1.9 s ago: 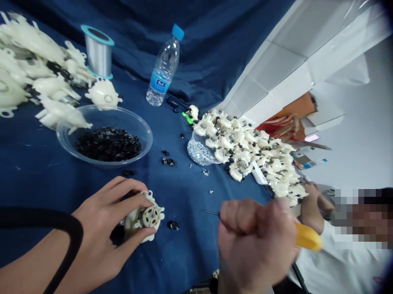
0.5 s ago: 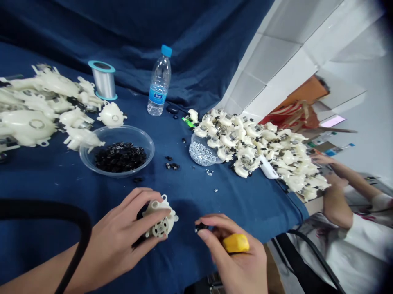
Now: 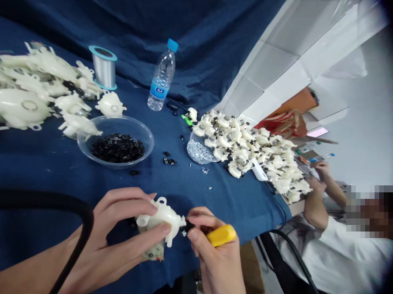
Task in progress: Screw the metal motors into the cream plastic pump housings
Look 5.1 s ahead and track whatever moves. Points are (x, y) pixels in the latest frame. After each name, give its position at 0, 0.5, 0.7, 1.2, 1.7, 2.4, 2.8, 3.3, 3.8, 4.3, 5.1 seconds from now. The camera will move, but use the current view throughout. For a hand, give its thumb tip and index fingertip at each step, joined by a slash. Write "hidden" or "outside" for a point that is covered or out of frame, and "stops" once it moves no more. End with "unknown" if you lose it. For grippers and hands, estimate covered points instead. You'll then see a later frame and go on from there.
yellow-handled screwdriver: (219, 237) (223, 250) (221, 248) (213, 237) (181, 217) (181, 221) (183, 220) (181, 229) (196, 223) (201, 234) (179, 238)
cream pump housing with motor: (157, 221) (159, 231) (159, 232) (155, 232) (155, 228) (151, 219) (152, 223) (154, 220) (151, 223) (148, 234) (151, 229)
small black plastic clip: (186, 228) (187, 230) (186, 229) (179, 224) (169, 214) (165, 218) (165, 218) (164, 217) (176, 214) (180, 223) (164, 224)
right hand: (185, 226)/(190, 223) (185, 229)/(192, 227) (184, 231)/(187, 226) (184, 220)/(180, 220) (171, 216)/(167, 221) (171, 217)/(170, 230) (169, 218)/(167, 225) (172, 224)/(161, 226) (177, 216)/(176, 215) (181, 226)/(181, 225) (174, 228)/(162, 230)

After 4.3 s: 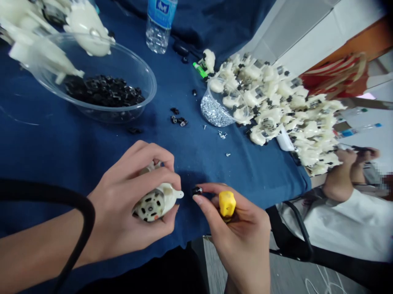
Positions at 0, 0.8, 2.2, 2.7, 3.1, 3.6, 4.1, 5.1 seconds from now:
yellow-handled screwdriver: (227, 205) (196, 208) (240, 184) (240, 186) (241, 188) (236, 178) (243, 186) (223, 189)
cream pump housing with motor: (156, 202) (159, 195) (169, 193) (170, 192) (171, 191) (172, 192) (169, 194) (175, 190)
small black plastic clip: (197, 190) (176, 191) hidden hidden hidden hidden hidden hidden
left hand: (170, 191)/(179, 189) (169, 188)/(173, 192) (172, 188)/(172, 193) (173, 189)/(171, 193) (173, 188)/(170, 192) (173, 190)/(173, 191) (172, 189)/(172, 196) (172, 190)/(172, 192)
right hand: (198, 194)/(198, 192) (188, 195)/(173, 198) (312, 132)/(264, 198) (321, 132)/(262, 203) (314, 135)/(259, 206) unknown

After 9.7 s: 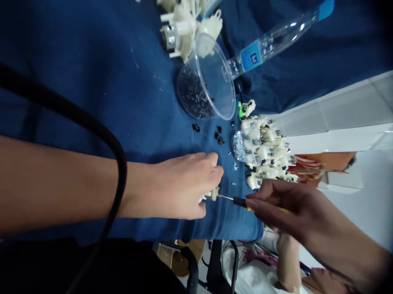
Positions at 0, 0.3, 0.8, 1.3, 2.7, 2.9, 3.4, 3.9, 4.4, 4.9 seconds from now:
yellow-handled screwdriver: (253, 205) (255, 205) (253, 208) (260, 206) (256, 207) (257, 203) (259, 208) (303, 196) (293, 198) (311, 203)
cream pump housing with motor: (210, 194) (203, 192) (203, 193) (205, 196) (208, 193) (208, 192) (206, 193) (222, 176) (229, 167) (231, 162)
small black plastic clip: hidden hidden hidden hidden hidden hidden hidden (237, 184) (250, 180) (249, 172)
left hand: (200, 198)/(204, 192) (200, 201)/(203, 191) (200, 202)/(205, 191) (197, 194)/(203, 193) (199, 201)/(205, 190) (199, 197)/(205, 189) (201, 205)/(205, 187) (224, 204)/(228, 176) (243, 196)/(235, 170) (241, 188)/(242, 162)
right hand: (241, 203)/(254, 210) (245, 209)/(245, 200) (262, 216)/(252, 216) (245, 204)/(259, 215) (252, 211)/(257, 221) (242, 205)/(268, 228) (243, 209)/(244, 205) (316, 184)/(276, 189) (253, 181)/(268, 199) (292, 187)/(277, 198)

